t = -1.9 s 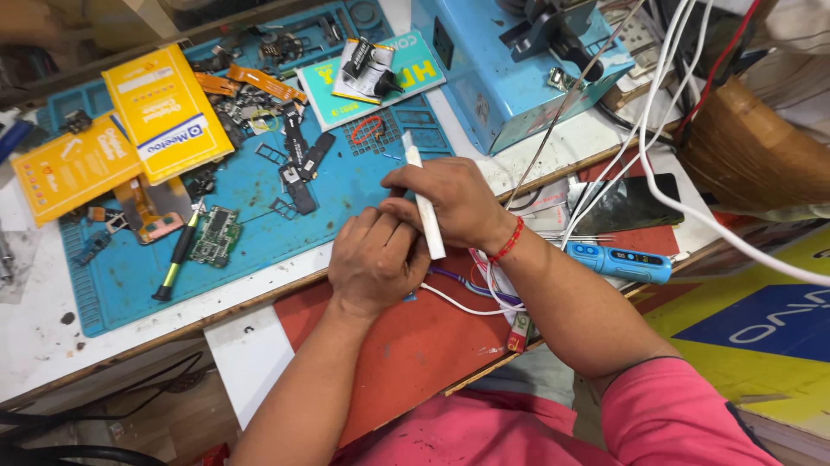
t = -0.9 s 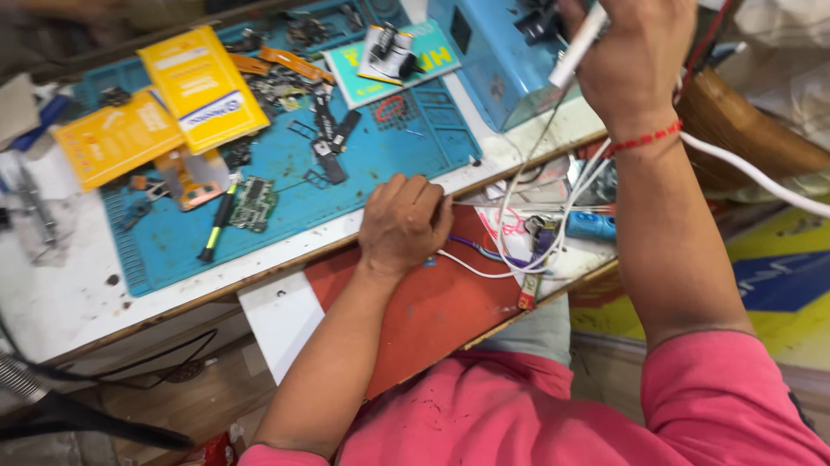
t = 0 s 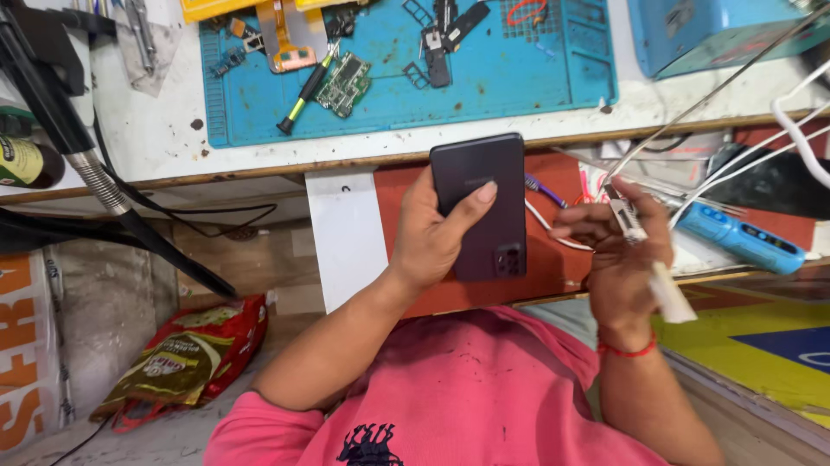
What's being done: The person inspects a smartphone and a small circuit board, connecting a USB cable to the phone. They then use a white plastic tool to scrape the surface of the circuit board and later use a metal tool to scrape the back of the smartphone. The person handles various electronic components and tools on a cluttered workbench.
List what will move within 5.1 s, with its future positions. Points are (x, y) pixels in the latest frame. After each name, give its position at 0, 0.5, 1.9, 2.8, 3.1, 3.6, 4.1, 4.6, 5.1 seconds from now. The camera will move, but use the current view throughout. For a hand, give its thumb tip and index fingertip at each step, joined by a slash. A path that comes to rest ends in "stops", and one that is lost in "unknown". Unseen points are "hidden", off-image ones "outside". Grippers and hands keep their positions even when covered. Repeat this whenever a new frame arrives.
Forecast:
white utility knife: (642, 246) (603, 233) (620, 239) (631, 250) (629, 231) (604, 223) (591, 235) (624, 248) (613, 210)
dark purple Samsung smartphone: (482, 207) (459, 237) (475, 256) (485, 259) (486, 250) (488, 242) (477, 221) (481, 211) (474, 201)
left hand: (486, 186)/(489, 164) (437, 212)/(489, 191) (404, 182)/(514, 201) (420, 211)/(517, 205) (458, 215)/(518, 208) (499, 215)/(500, 206) (488, 200)/(466, 161) (517, 215)/(487, 175) (500, 187)/(450, 154)
right hand: (639, 227)/(608, 188) (543, 214)/(542, 194) (541, 211)/(559, 202) (556, 221)/(574, 212) (552, 212)/(579, 205) (522, 193)/(531, 179) (518, 206)/(525, 192) (542, 209)/(564, 198) (532, 188)/(549, 174)

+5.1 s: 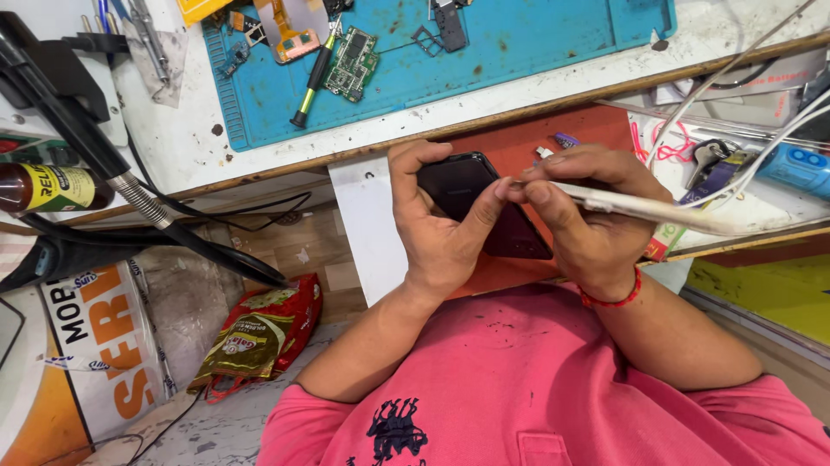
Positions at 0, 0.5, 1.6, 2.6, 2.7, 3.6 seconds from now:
white utility knife: (629, 207) (608, 236) (600, 248) (645, 193) (642, 215) outside
dark purple Samsung smartphone: (477, 205) (471, 209) (476, 197) (470, 200) (461, 214) outside
left hand: (504, 188)/(447, 158) (508, 198)/(455, 169) (513, 189)/(465, 163) (510, 195)/(462, 163) (502, 197)/(460, 166) (497, 182)/(527, 123)
right hand: (536, 188)/(554, 171) (523, 198)/(541, 183) (527, 179)/(542, 173) (587, 183)/(596, 165) (571, 202)/(570, 173) outside

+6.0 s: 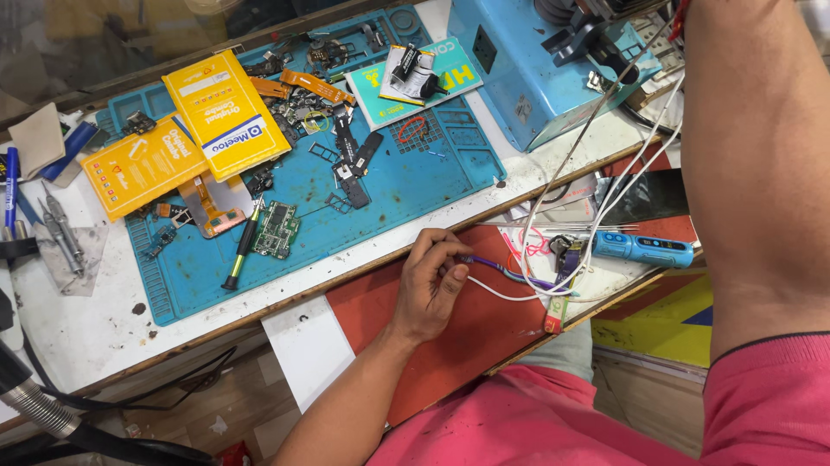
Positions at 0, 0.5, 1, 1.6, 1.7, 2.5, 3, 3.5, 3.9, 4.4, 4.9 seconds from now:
white utility knife: hidden hidden hidden (446, 218) (411, 194) (373, 213) stops
small green circuit board: (276, 229) (276, 229) (276, 229) (276, 229) (276, 229) (300, 226) (464, 297) (445, 298) (438, 300) (436, 304) (449, 291)
purple toothbrush: (514, 276) (514, 276) (514, 276) (514, 276) (514, 276) (563, 253) (585, 257) (612, 262) (463, 306) (472, 314) (473, 309)
left hand: (466, 268)/(468, 253) (465, 267)/(466, 252) (464, 272)/(459, 239) (439, 238)/(428, 236) (417, 220)/(404, 219) (302, 242)/(292, 230) (464, 323)/(454, 305) (456, 321)/(430, 279) (455, 324)/(424, 273) (449, 324)/(422, 284) (451, 311)/(430, 276)

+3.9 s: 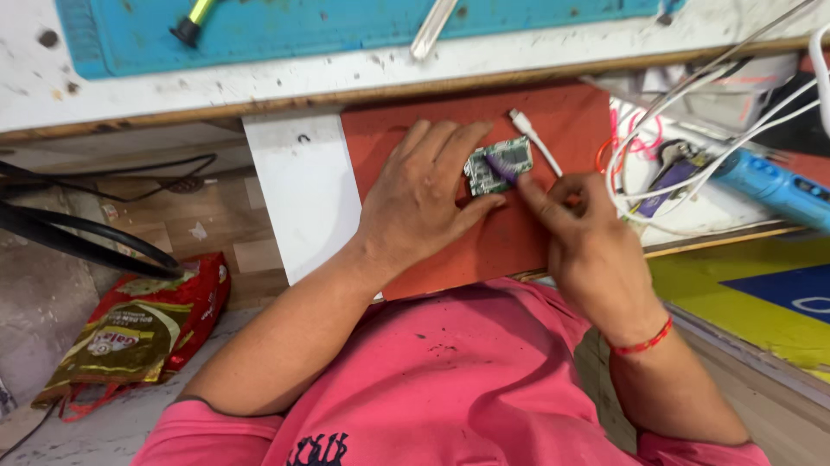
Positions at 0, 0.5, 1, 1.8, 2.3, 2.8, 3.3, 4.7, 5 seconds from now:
small green circuit board: (498, 166) (491, 170) (517, 159) (513, 165) (508, 161) (516, 157) (515, 161) (531, 159) (499, 165)
purple toothbrush: (521, 185) (532, 199) (531, 192) (539, 159) (532, 151) (540, 172) (524, 156) hidden (524, 152)
left hand: (498, 204)/(486, 120) (490, 201)/(476, 137) (497, 185)/(490, 129) (496, 190)/(488, 139) (489, 185)/(481, 135) (488, 185)/(487, 132) (487, 185)/(489, 135) (489, 190)/(498, 140) (477, 194)/(478, 147)
right hand: (561, 224)/(523, 177) (554, 225)/(528, 178) (544, 206)/(521, 156) (545, 214)/(519, 155) (539, 210)/(512, 156) (544, 212)/(514, 153) (536, 206)/(509, 154) (532, 221)/(501, 175) (529, 215)/(502, 170)

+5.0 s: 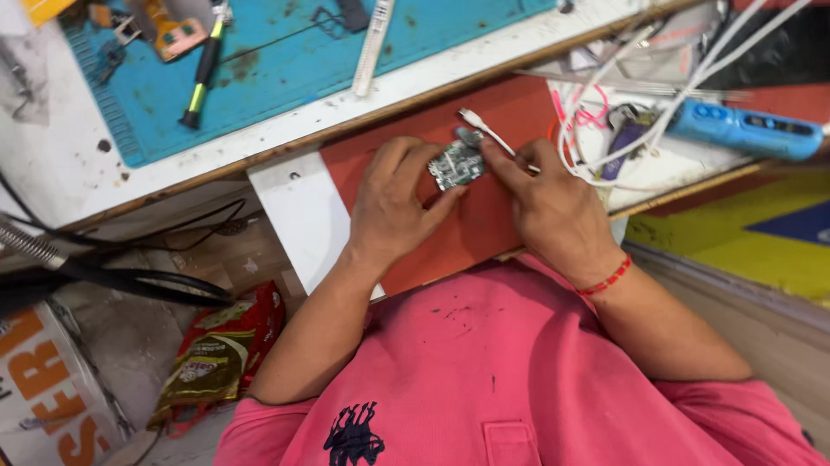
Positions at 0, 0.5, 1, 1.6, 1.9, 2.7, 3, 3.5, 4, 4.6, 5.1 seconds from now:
purple toothbrush: (480, 145) (488, 155) (482, 162) (475, 170) (479, 145) (468, 161) (472, 168) (459, 157) (454, 158) (454, 159) (443, 184)
right hand: (509, 200)/(472, 165) (524, 202)/(484, 164) (520, 202)/(482, 155) (508, 206)/(465, 161) (510, 200)/(475, 157) (498, 205)/(461, 164) (503, 208)/(465, 164) (492, 204)/(456, 158) (493, 203)/(452, 161) (491, 211)/(450, 164) (494, 219)/(450, 177)

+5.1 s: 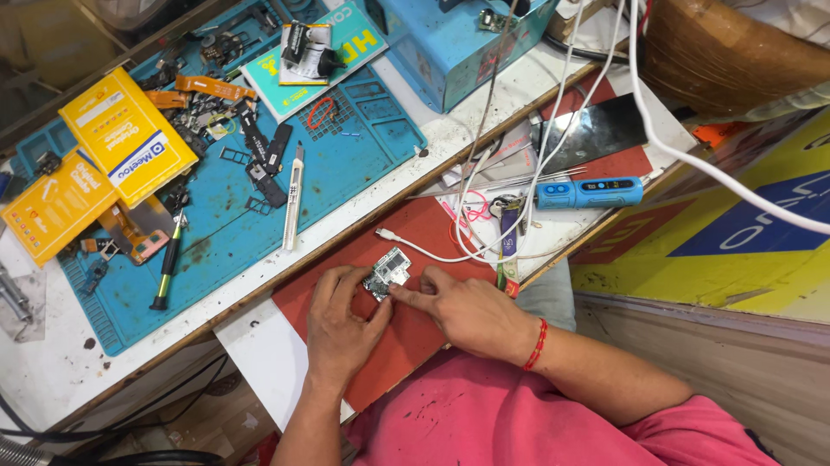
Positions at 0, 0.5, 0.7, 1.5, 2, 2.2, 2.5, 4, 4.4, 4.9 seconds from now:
purple toothbrush: (392, 291) (391, 284) (390, 285) (389, 287) (389, 286) (390, 287) (396, 276) (415, 267) (418, 257) (403, 256)
right hand: (442, 309)/(396, 284) (435, 307)/(393, 280) (438, 311)/(392, 281) (436, 311)/(390, 284) (433, 309)/(390, 281) (433, 309)/(390, 281) (437, 306)/(395, 275) (448, 285)/(408, 264) (457, 290)/(414, 267) (444, 282)/(402, 266)

